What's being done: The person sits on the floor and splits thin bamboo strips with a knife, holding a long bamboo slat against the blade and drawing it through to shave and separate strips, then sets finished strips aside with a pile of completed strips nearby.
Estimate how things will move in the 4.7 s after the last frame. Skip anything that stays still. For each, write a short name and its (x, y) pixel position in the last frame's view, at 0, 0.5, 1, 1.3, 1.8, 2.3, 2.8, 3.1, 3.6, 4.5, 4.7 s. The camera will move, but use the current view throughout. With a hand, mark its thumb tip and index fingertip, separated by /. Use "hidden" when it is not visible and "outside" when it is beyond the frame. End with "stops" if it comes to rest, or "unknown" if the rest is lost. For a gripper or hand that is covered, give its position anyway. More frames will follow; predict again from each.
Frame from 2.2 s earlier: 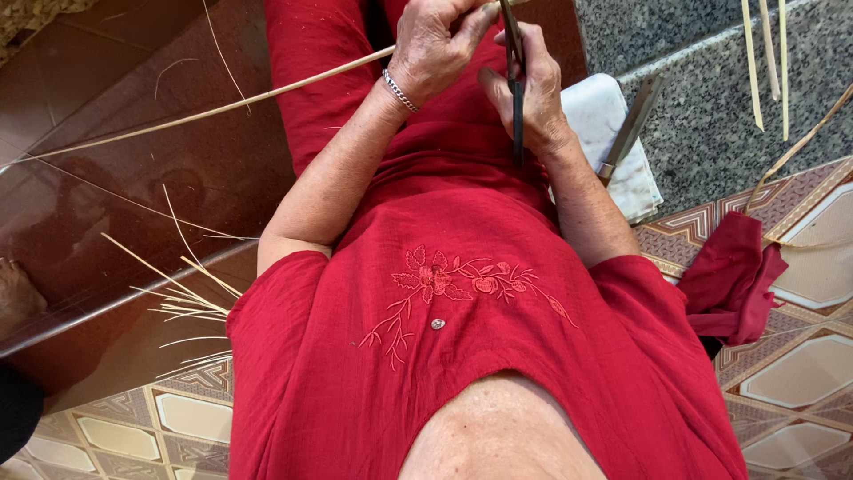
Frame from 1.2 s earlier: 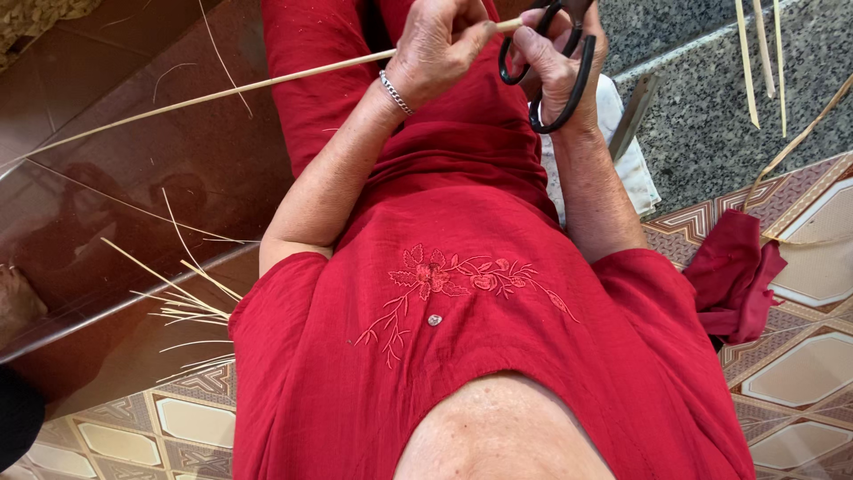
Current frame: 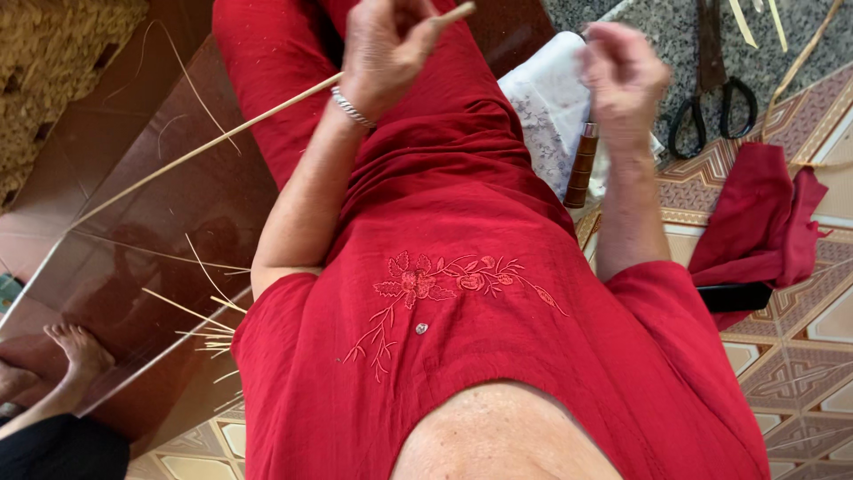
long thin bamboo strip: (260, 119) (332, 101) (247, 106) (215, 161) (222, 179) (245, 162) (251, 160) (261, 152) (268, 164) (251, 161) (348, 75)
wooden-handled knife: (589, 131) (589, 131) (589, 131) (589, 131) (627, 71) (483, 57) (451, 63) (454, 59) (472, 51) (531, 20) (535, 4)
left hand: (442, 16)/(436, 18) (317, 96)/(323, 90) (248, 108)/(252, 100) (300, 55)/(297, 36) (338, 16)/(343, 13) (378, 23)/(382, 18) (380, 39)/(384, 30) (381, 40)/(383, 29) (381, 61)/(385, 53) (356, 96)/(358, 86) (345, 94)/(346, 81)

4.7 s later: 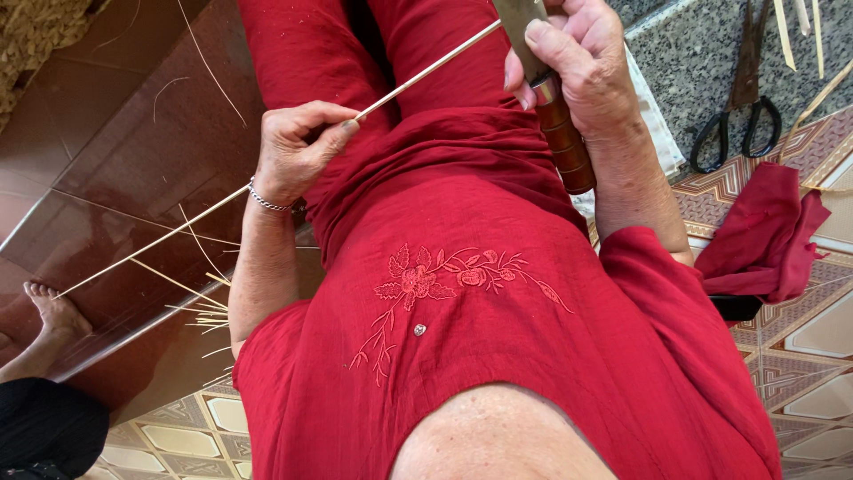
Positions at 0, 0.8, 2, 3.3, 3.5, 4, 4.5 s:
long thin bamboo strip: (360, 116) (301, 120) (356, 94) (299, 126) (296, 136) (287, 137) (246, 134)
wooden-handled knife: (541, 80) (631, 33) (566, 71) (658, 43) (673, 54) (751, 16) (781, 12)
left hand: (354, 125)/(356, 114) (288, 130)/(293, 118) (347, 95)/(348, 96) (402, 74)/(401, 74) (400, 80)/(399, 79) (397, 79)/(396, 77) (373, 32)/(381, 38)
right hand: (545, 33)/(524, 29) outside/(610, 10) outside/(547, 46) outside/(638, 31) outside/(653, 28) outside outside

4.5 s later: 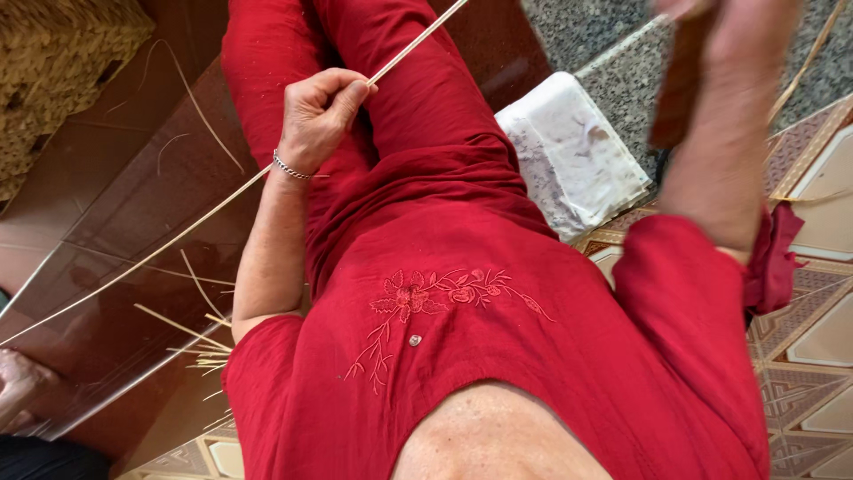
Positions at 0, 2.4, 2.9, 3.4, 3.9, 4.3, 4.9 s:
long thin bamboo strip: (256, 176) (234, 160) (243, 182) (209, 227) (240, 213) (247, 202) (237, 195)
wooden-handled knife: (685, 53) (648, 56) (547, 80) (474, 108) (408, 133) (444, 115) (508, 81)
left hand: (362, 86)/(369, 91) (337, 86)/(335, 87) (343, 109)/(350, 101) (287, 156)/(293, 158) (350, 109)/(354, 99) (349, 120)/(351, 115) (326, 128)/(329, 125)
right hand: outside outside/(654, 11) (545, 14)/(538, 49) unknown

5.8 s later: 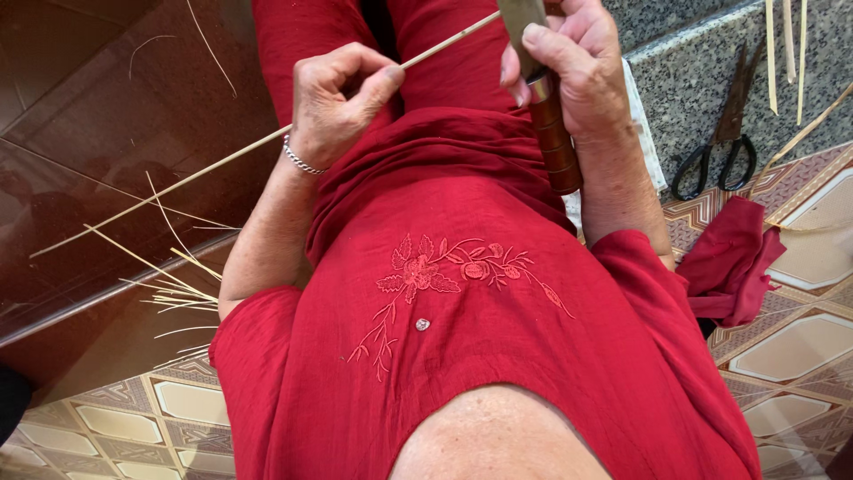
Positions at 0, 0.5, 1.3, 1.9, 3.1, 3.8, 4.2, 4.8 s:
long thin bamboo strip: (277, 135) (247, 118) (320, 70) (256, 73) (264, 58) (241, 76) (235, 83) (241, 78)
wooden-handled knife: (537, 83) (547, 86) (613, 65) (500, 82) (537, 71) (576, 118) (532, 128) (522, 122)
left hand: (394, 70)/(392, 74) (362, 63)/(358, 68) (305, 68)/(298, 78) (392, 33)/(390, 31) (425, 29)/(426, 10) (457, 24)/(456, 21) (463, 43)/(466, 41) (468, 48)/(471, 42)
right hand: (537, 29)/(520, 11) (544, 31)/(532, 36) (627, 0)/(605, 40) (507, 27)/(492, 50) (543, 19)/outside (577, 76)/(582, 1) (569, 80)/(526, 38) (553, 72)/(487, 46)

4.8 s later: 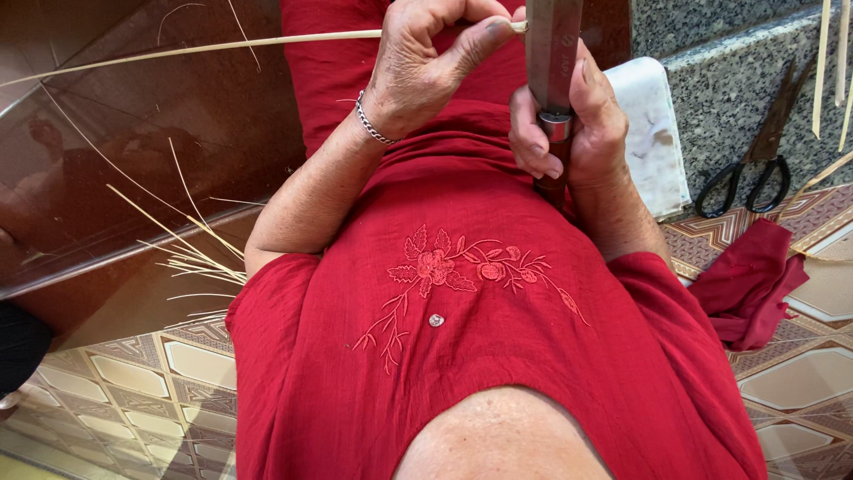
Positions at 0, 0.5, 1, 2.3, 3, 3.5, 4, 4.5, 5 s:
long thin bamboo strip: (264, 41) (262, 30) (258, 15) (267, 11) (278, 38) (279, 56) (297, 32) (309, 51) (319, 65)
wooden-handled knife: (554, 112) (557, 107) (553, 105) (566, 92) (572, 99) (563, 90) (591, 95) (575, 94) (563, 98)
left hand: (505, 28)/(509, 22) (509, 18)/(515, 13) (510, 19)/(512, 12) (535, 15)/(524, 11) (512, 36)/(508, 32) (528, 46)/(514, 45) (491, 37)/(482, 36) (512, 55)/(501, 52) (526, 54)/(518, 53)
right hand: (596, 59)/(526, 27) (599, 61)/(533, 18) (600, 63)/(531, 17) (614, 46)/(544, 15) (628, 45)/(516, 22) (613, 48)/(525, 34) (657, 33)/(517, 22) (628, 64)/(531, 46) (618, 62)/(527, 49)

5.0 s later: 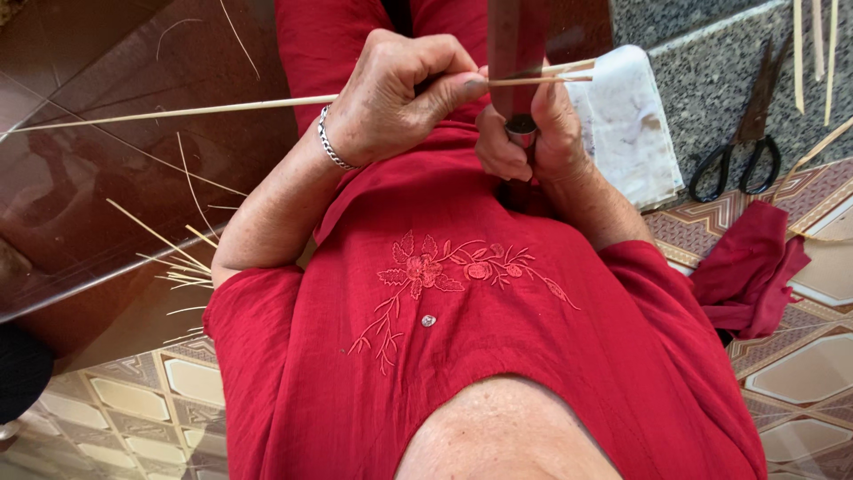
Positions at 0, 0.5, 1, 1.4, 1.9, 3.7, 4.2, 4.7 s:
long thin bamboo strip: (296, 101) (266, 58) (292, 79) (298, 81) (310, 84) (254, 67) (243, 51) (268, 72)
wooden-handled knife: (520, 115) (603, 78) (606, 96) (567, 105) (552, 113) (565, 57) (584, 51) (559, 82)
left hand: (482, 79)/(476, 78) (452, 10)/(444, 9) (475, 30)/(464, 30) (484, 35)/(478, 34) (497, 33)/(492, 39) unknown
right hand: (564, 80)/(484, 73) (700, 18)/(604, 112) (687, 31)/(579, 79) (629, 42)/(527, 12) (596, 53)/(509, 36) outside/(552, 46) outside/(585, 74) (593, 4)/(514, 20)

